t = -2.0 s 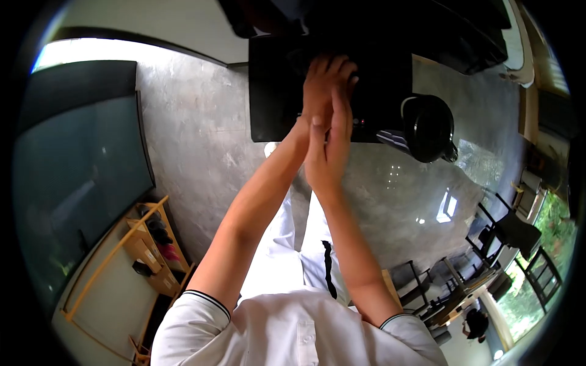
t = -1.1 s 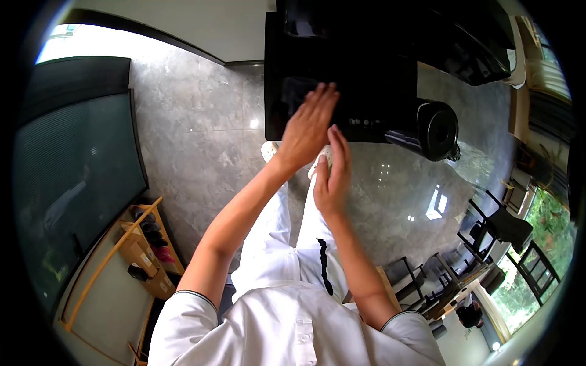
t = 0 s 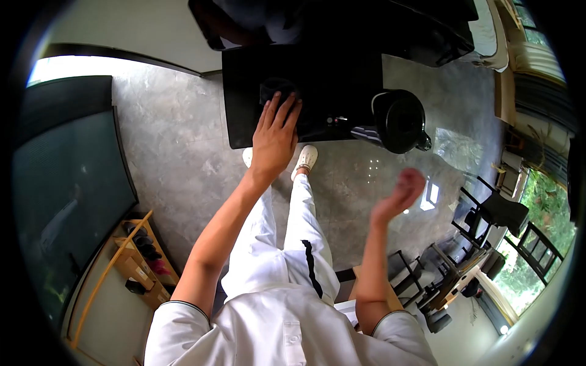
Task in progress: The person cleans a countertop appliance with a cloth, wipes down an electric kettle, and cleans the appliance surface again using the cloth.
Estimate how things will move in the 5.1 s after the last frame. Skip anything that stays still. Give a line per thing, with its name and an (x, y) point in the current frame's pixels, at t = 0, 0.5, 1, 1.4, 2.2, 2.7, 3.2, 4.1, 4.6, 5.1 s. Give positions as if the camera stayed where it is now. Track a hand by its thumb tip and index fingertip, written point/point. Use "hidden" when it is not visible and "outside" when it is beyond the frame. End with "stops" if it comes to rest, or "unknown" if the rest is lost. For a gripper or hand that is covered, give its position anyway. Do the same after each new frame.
dark navy cloth: (279, 101) (283, 107) (266, 127) (263, 127) (263, 125) (273, 124) (298, 118) (310, 114) (315, 100) (320, 101)
black electric kettle: (394, 122) (387, 119) (317, 82) (293, 61) (295, 58) (296, 51) (282, 60) (277, 62) stops
left hand: (292, 128)/(300, 101) (294, 133)/(297, 108) (270, 145)/(267, 123) (270, 148)/(264, 124) (271, 150)/(267, 123) (279, 148)/(278, 121) (306, 142)/(307, 116) (320, 139)/(321, 114) (337, 127)/(336, 109) (338, 127)/(337, 103)
right hand: (399, 176)/(402, 163) (430, 130)/(416, 136) (373, 114)/(370, 99) (342, 70)/(333, 64) (357, 73)/(333, 82) (354, 59)/(333, 70) (331, 50)/(316, 55) (312, 71)/(315, 82) (306, 65)/(306, 79) (313, 53)/(309, 57)

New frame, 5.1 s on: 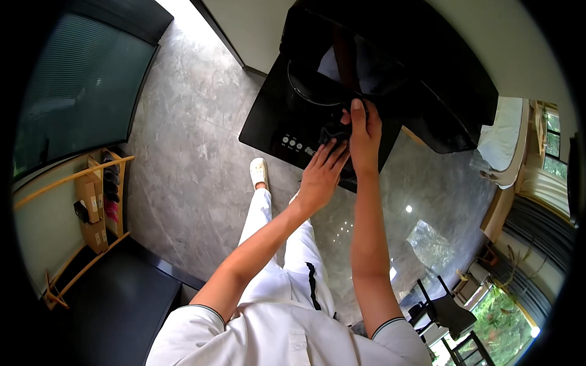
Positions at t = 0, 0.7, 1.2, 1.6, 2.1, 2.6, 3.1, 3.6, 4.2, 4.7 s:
dark navy cloth: (335, 142) (337, 144) (339, 145) (338, 145) (338, 143) (325, 147) (371, 147) (332, 136) (318, 146) (305, 144)
black electric kettle: (320, 90) (328, 87) (335, 89) (316, 73) (323, 82) (309, 86) stops
right hand: (352, 100)/(347, 101) (346, 105)/(351, 110) (343, 115)/(351, 108) (333, 92)/(338, 98) (345, 104)/(350, 109) (331, 177)/(336, 153) (376, 167)/(379, 150) (333, 157)/(332, 138) (352, 142)/(366, 119) (358, 110)/(337, 107)

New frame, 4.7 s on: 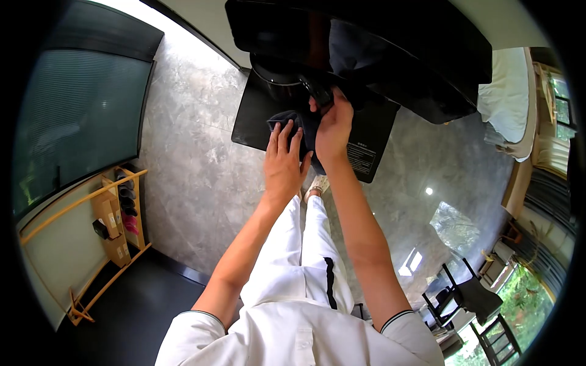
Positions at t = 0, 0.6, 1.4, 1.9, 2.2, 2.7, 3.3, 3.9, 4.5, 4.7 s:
dark navy cloth: (295, 135) (303, 137) (420, 225) (493, 193) (497, 161) (487, 126) (481, 122) (479, 117) stops
black electric kettle: (282, 75) (364, 129) (465, 197) (484, 167) (483, 137) (479, 113) (475, 108) (473, 107) stops
left hand: (308, 153)/(299, 130) (306, 149)/(301, 132) (423, 206)/(422, 206) (495, 181)/(503, 167) (495, 151)/(503, 134) (484, 117)/(486, 101) (477, 114)/(474, 97) (474, 109)/(472, 93) (475, 100)/(471, 89) (473, 100)/(471, 88)
right hand: (337, 90)/(315, 91) (405, 183)/(392, 167) (475, 232)/(467, 223) (493, 188)/(488, 189) (493, 153)/(489, 155) (489, 121)/(485, 122) (483, 114)/(479, 115) (480, 108)/(476, 113) (481, 98)/(478, 107) (481, 96)/(477, 106)

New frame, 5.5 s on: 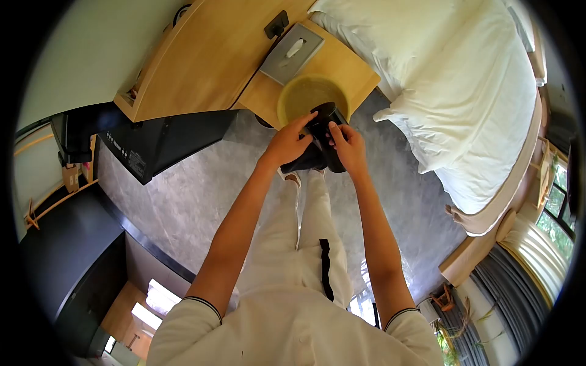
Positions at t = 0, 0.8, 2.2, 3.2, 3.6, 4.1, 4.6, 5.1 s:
dark navy cloth: (304, 160) (315, 165) (315, 165) (315, 165) (316, 166) (320, 172) (324, 184) (324, 186)
black electric kettle: (330, 135) (332, 134) (338, 124) (340, 122) (338, 120) (327, 125) (328, 129) (325, 130)
left hand: (307, 137)/(316, 112) (314, 143)/(313, 119) (313, 145)/(308, 120) (311, 144)/(307, 120) (311, 146)/(306, 121) (316, 159)/(313, 128) (321, 171)/(325, 138) (320, 176)/(325, 141)
right hand: (330, 123)/(330, 135) (328, 123)/(336, 132) (316, 120)/(331, 129) (307, 120)/(326, 127) (303, 124)/(323, 127) (341, 128)/(347, 135) (362, 136)/(360, 146) (366, 139)/(360, 149)

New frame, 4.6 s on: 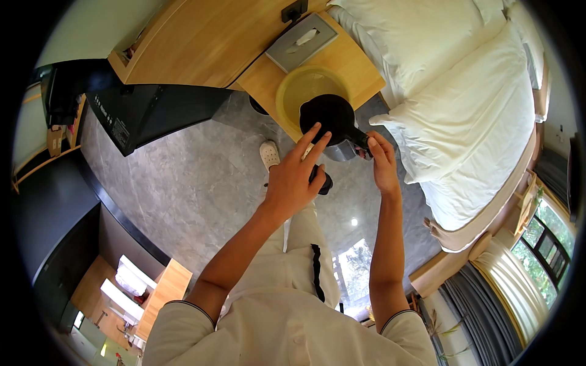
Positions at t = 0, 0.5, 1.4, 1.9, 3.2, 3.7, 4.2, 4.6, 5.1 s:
dark navy cloth: (320, 181) (320, 184) (351, 217) hidden hidden (337, 191) (347, 178) (345, 166) (334, 170)
black electric kettle: (331, 125) (328, 127) (342, 142) (358, 156) (361, 152) (365, 127) (390, 70) (375, 68) (363, 77)
left hand: (318, 168)/(328, 134) (317, 173)/(330, 137) (349, 209)/(349, 173) (374, 241)/(395, 227) (343, 203)/(369, 182) (329, 176)/(356, 135) (340, 159)/(342, 137) (335, 138)/(344, 142) (326, 149)/(335, 152)
right hand: (366, 139)/(361, 148) (370, 142)/(361, 151) (402, 158)/(384, 158) (395, 180)/(397, 167) (413, 166)/(396, 167) (425, 142)/(393, 154) (420, 92)/(400, 97) (399, 83)/(385, 90) (388, 94)/(382, 94)

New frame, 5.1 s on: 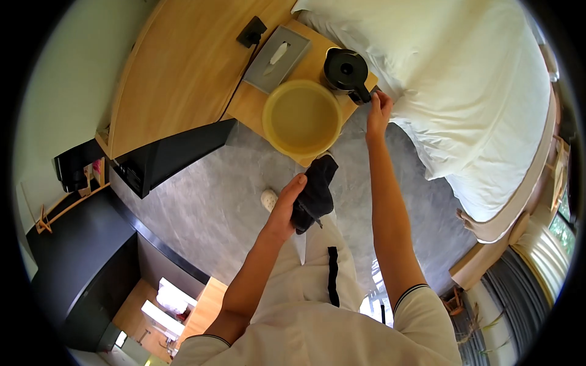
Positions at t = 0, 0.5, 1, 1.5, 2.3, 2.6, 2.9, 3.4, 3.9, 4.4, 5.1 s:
dark navy cloth: (314, 194) (232, 271) (167, 312) (123, 270) (83, 210) (86, 212) (86, 182) (102, 154) (105, 143) (104, 142) (105, 138)
left hand: (300, 175)/(316, 174) (224, 266)/(228, 248) (173, 313)/(160, 289) (128, 275)/(121, 257) (83, 215)/(80, 206) (85, 208)/(85, 199) (79, 172)/(77, 168) (101, 164)/(101, 154) (101, 151)/(100, 138) (100, 146)/(99, 135) (106, 134)/(106, 119)
right hand: (376, 91)/(371, 93) (231, 280)/(235, 257) (161, 321)/(158, 316) (116, 268)/(114, 262) (86, 210)/(84, 206) (89, 212)/(88, 207) (97, 193)/(94, 186) (111, 179)/(108, 170) (108, 153)/(108, 142) (102, 155)/(103, 146) (105, 146)/(107, 138)

